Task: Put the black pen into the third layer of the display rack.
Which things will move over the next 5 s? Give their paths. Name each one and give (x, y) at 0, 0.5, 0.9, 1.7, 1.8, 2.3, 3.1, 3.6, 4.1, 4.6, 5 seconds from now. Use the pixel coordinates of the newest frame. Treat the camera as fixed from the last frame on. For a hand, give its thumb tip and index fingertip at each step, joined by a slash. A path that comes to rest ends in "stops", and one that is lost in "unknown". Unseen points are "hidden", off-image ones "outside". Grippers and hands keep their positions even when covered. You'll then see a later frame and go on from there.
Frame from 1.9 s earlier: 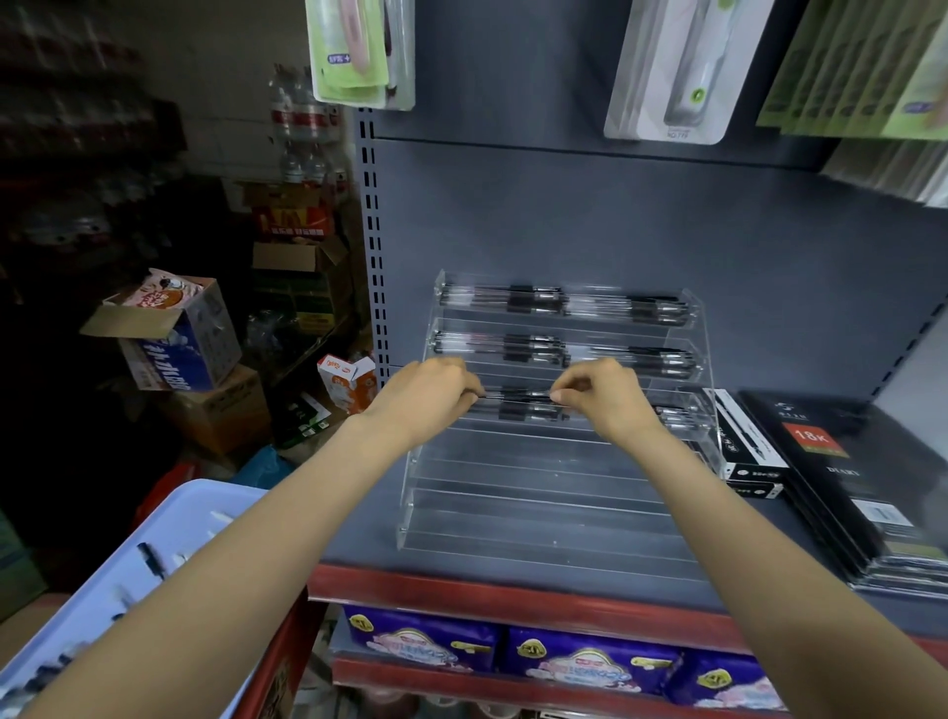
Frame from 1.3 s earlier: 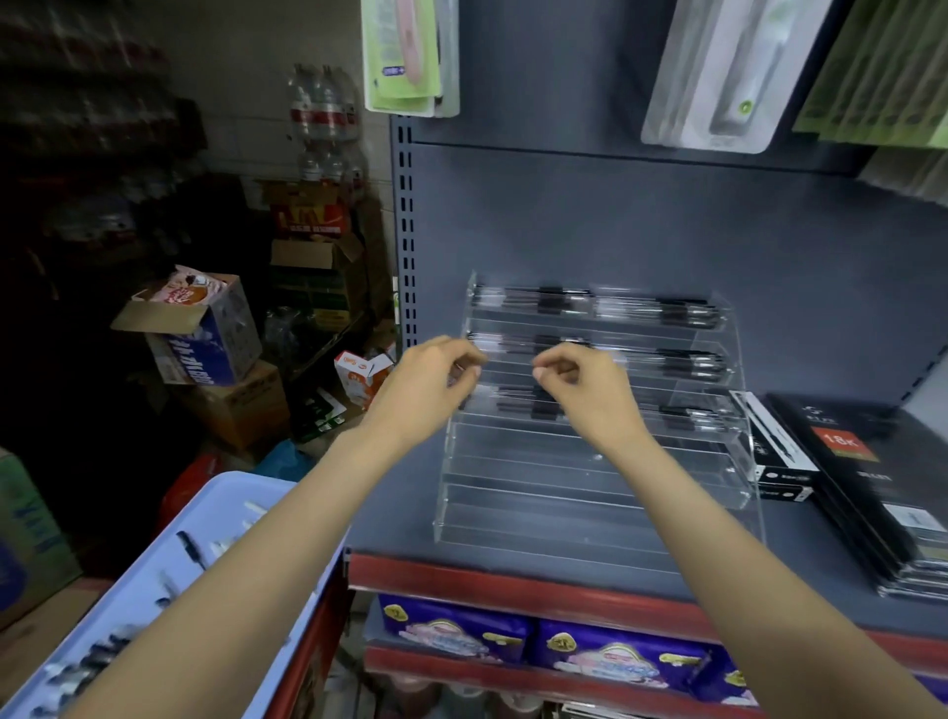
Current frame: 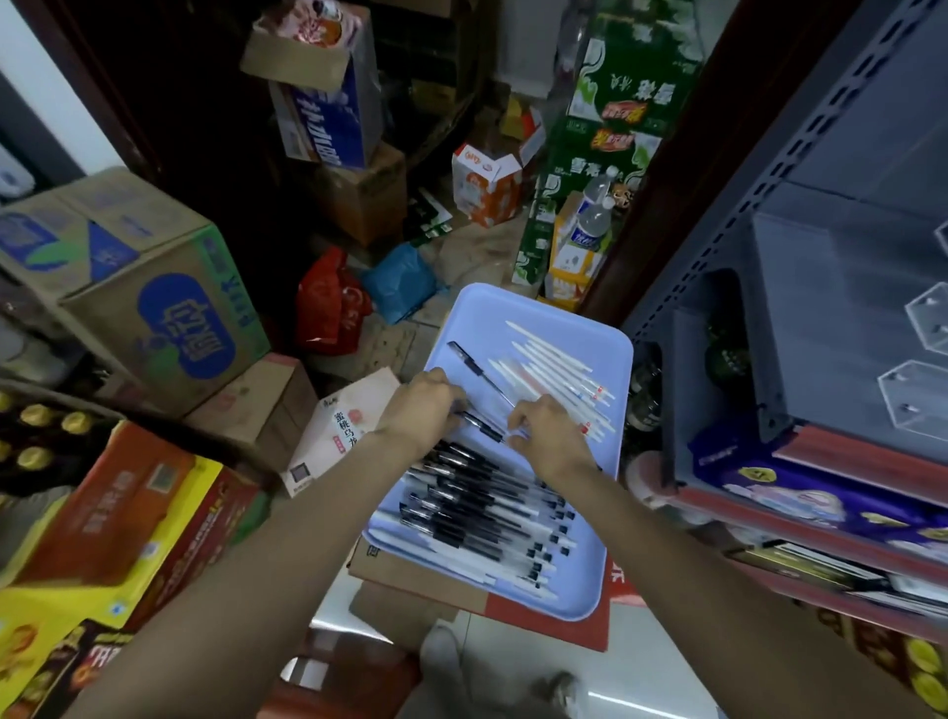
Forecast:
black gel pen: (486, 428) (472, 390) (406, 365) (740, 227) (861, 217) outside outside outside outside outside hidden
black gel pen: (478, 372) (478, 372) (474, 368) (823, 218) outside outside outside outside hidden hidden hidden
left hand: (458, 411)/(465, 397) (440, 369)/(434, 367) (385, 324)/(386, 326) (798, 243)/(771, 238) (921, 252)/(892, 239) outside outside outside outside outside outside
right hand: (511, 434)/(513, 427) (513, 394)/(514, 402) (489, 373)/(488, 365) (805, 226)/(886, 136) outside outside outside outside outside outside outside

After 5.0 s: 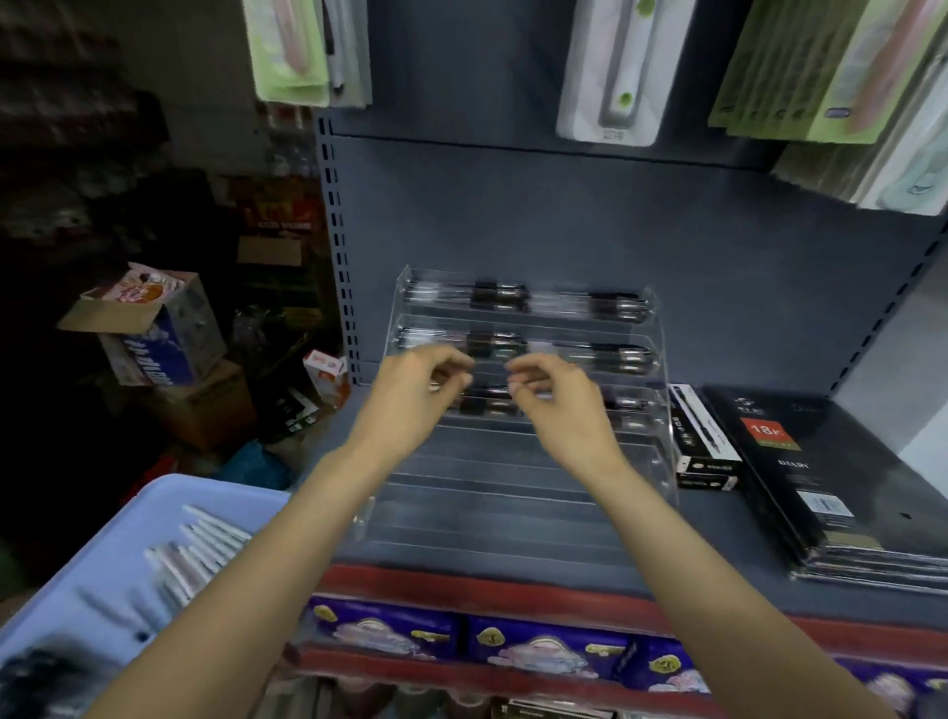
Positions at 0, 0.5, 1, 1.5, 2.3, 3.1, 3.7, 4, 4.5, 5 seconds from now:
black gel pen: hidden hidden (57, 662) (52, 664) (109, 538) (575, 368) (597, 400) (605, 401) hidden hidden
black gel pen: hidden hidden (41, 675) (41, 669) (63, 520) (509, 369) (549, 384) (593, 377) (603, 391) (607, 406)
left hand: (469, 374)/(476, 363) (73, 533)/(94, 524) (4, 675)/(29, 648) (5, 659)/(28, 638) (70, 503)/(54, 521) (530, 380)/(531, 383) (570, 394)/(562, 391) (598, 386)/(593, 384) (549, 380)/(552, 377) (567, 397)/(581, 392)
right hand: (513, 387)/(501, 370) (146, 524)/(144, 517) (63, 676)/(89, 663) (75, 674)/(84, 661) (81, 540)/(93, 551) (595, 366)/(620, 340) (659, 403)/(664, 359) (630, 366)/(626, 355) (656, 386)/(667, 357) (658, 411)/(663, 368)

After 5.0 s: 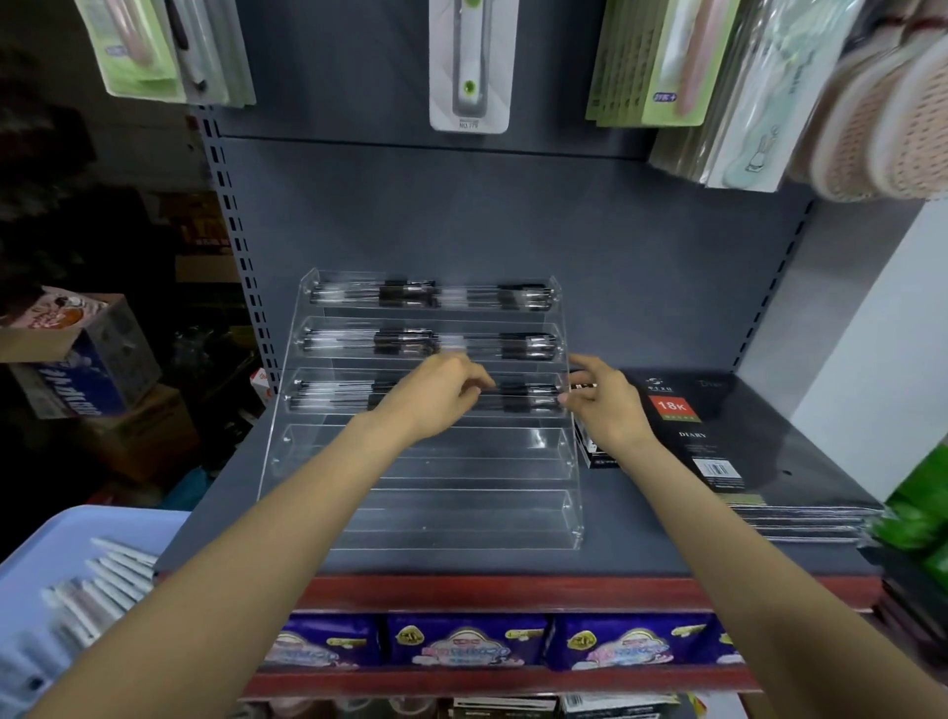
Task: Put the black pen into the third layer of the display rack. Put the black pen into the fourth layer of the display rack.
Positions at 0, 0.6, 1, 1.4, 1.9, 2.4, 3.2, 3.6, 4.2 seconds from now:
black gel pen: hidden hidden hidden hidden outside outside (161, 464) (342, 391) (372, 444)
black gel pen: hidden hidden hidden hidden outside outside (151, 444) (263, 379) (300, 401)
left hand: (474, 386)/(491, 380) (400, 365)/(411, 359) (20, 498)/(35, 496) outside outside outside (181, 437)/(166, 455) (287, 375)/(292, 388) (296, 404)/(312, 392)
right hand: (563, 393)/(567, 352) (456, 374)/(446, 356) (57, 497)/(56, 484) outside outside outside (184, 410)/(171, 398) (390, 379)/(385, 372) (415, 440)/(415, 443)

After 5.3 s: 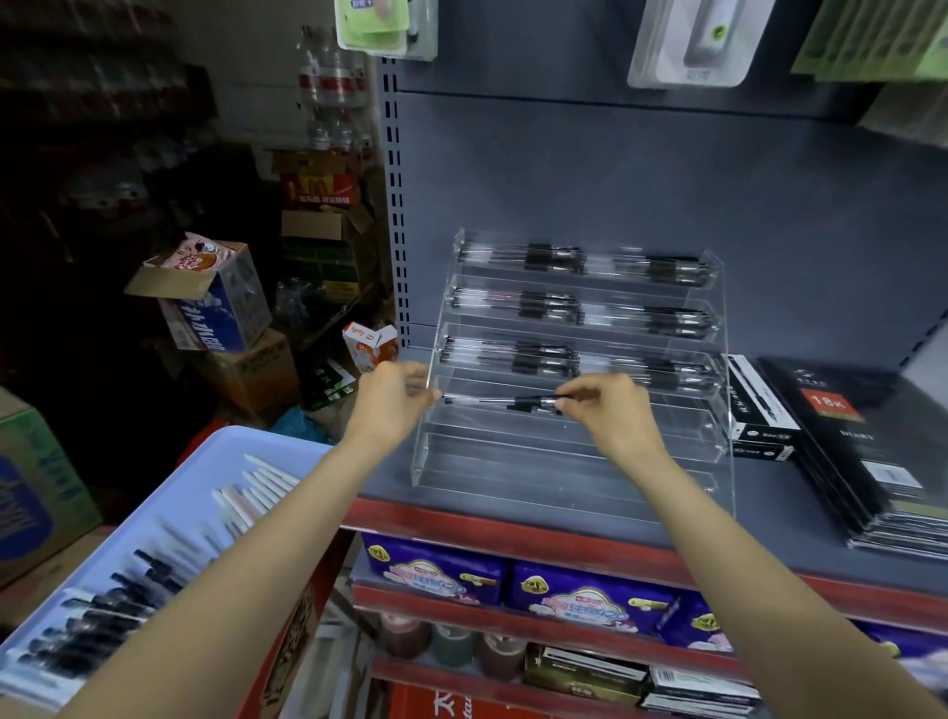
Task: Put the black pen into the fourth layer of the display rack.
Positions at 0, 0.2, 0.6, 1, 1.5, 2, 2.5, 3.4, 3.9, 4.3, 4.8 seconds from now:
black gel pen: hidden hidden hidden hidden hidden (154, 593) (152, 594) (366, 403) (517, 393) (507, 408) (508, 411)
black gel pen: hidden hidden hidden hidden hidden (104, 615) (108, 593) (350, 392) (449, 360) (456, 380) (481, 382)
left hand: (438, 391)/(427, 366) (440, 390)/(427, 371) (435, 384)/(428, 364) (290, 429)/(302, 418) (52, 596)/(91, 571) (70, 611)/(88, 598) (84, 591)/(82, 588) (371, 395)/(348, 412) (455, 356)/(469, 328) (456, 380)/(477, 355) (474, 383)/(487, 374)
right hand: (557, 400)/(554, 393) (551, 408)/(550, 402) (537, 407)/(531, 409) (333, 422)/(322, 420) (135, 593)/(152, 569) (159, 612)/(162, 617) (144, 609)/(157, 601) (398, 386)/(394, 380) (567, 384)/(567, 381) (555, 413)/(552, 407) (562, 400)/(558, 418)

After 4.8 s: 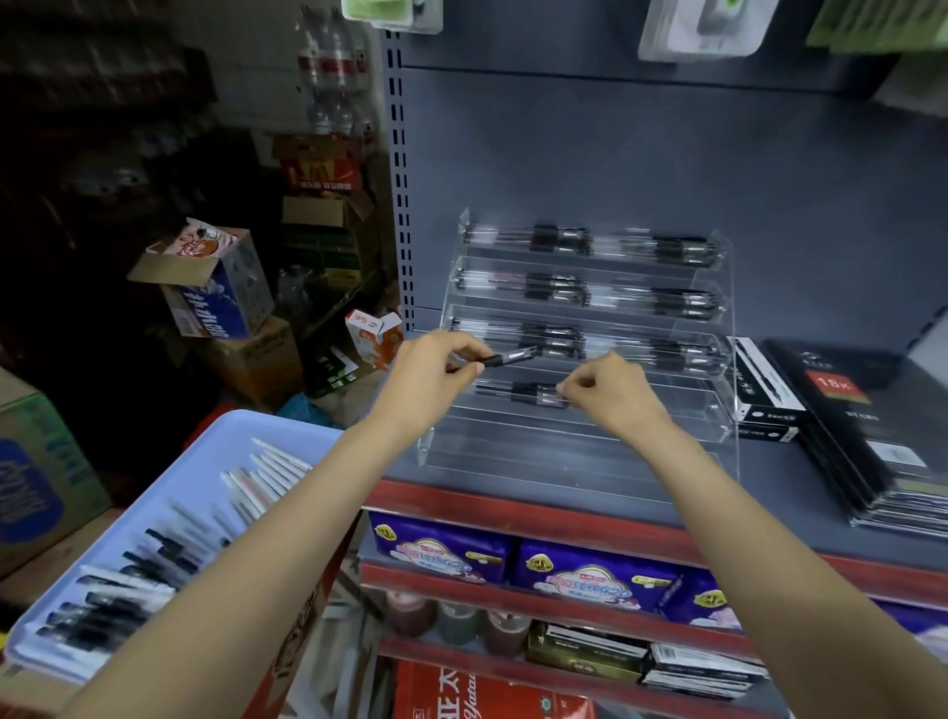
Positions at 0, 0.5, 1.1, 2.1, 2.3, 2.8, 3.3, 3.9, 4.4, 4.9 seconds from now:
black gel pen: (487, 362) (523, 375) (501, 387) hidden hidden hidden hidden hidden hidden hidden
black gel pen: hidden hidden hidden hidden hidden (173, 550) (173, 550) (159, 525) (256, 368) (512, 343)
black gel pen: hidden hidden hidden hidden hidden (178, 565) (173, 565) (150, 545) (240, 411) (454, 370)
left hand: (481, 363)/(493, 354) (451, 359)/(439, 315) (439, 375)/(432, 356) (83, 534)/(104, 520) (71, 568)/(103, 546) (105, 560)/(134, 560) (97, 568)/(124, 545) (105, 533)/(124, 525) (260, 434)/(266, 441) (432, 394)/(429, 390)
right hand: (568, 381)/(564, 399) (583, 369)/(575, 367) (551, 390)/(547, 399) (175, 520)/(175, 502) (164, 555)/(175, 531) (191, 556)/(201, 542) (193, 566)/(196, 564) (178, 548)/(170, 551) (246, 401)/(244, 398) (508, 339)/(511, 321)

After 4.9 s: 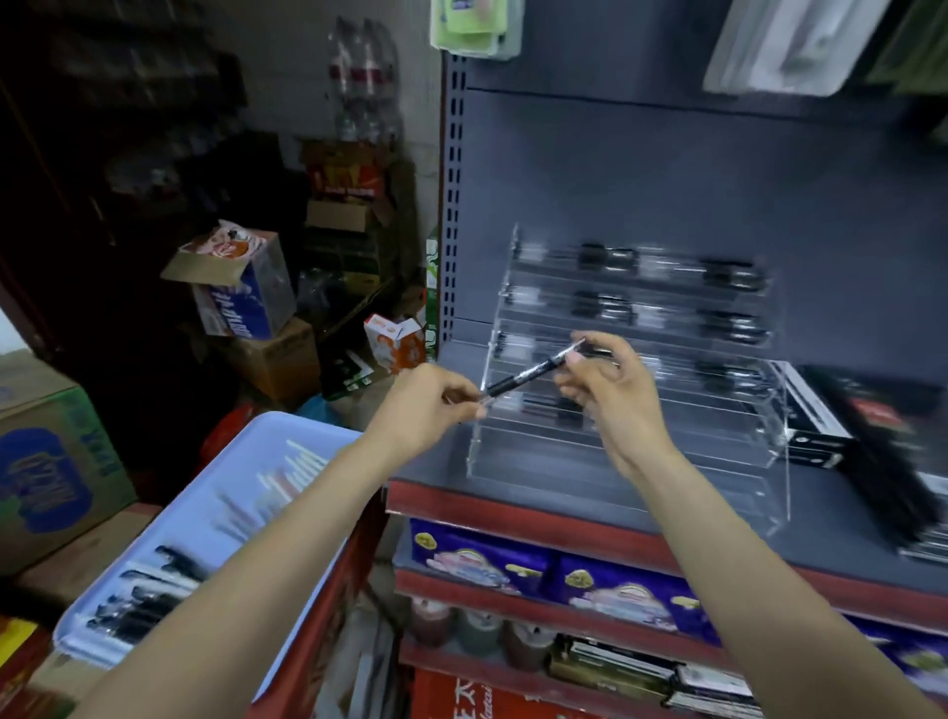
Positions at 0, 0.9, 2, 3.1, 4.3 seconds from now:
black gel pen: (570, 360) (560, 400) (547, 408) hidden hidden
black gel pen: (511, 384) (542, 369) (545, 398) hidden hidden
left hand: (488, 407)/(483, 403) (527, 377)/(519, 373) (486, 385)/(477, 359) (109, 562)/(137, 546) (106, 585)/(162, 550)
right hand: (566, 356)/(570, 339) (609, 398)/(608, 399) (593, 403)/(592, 395) (211, 552)/(219, 534) (206, 565)/(222, 559)

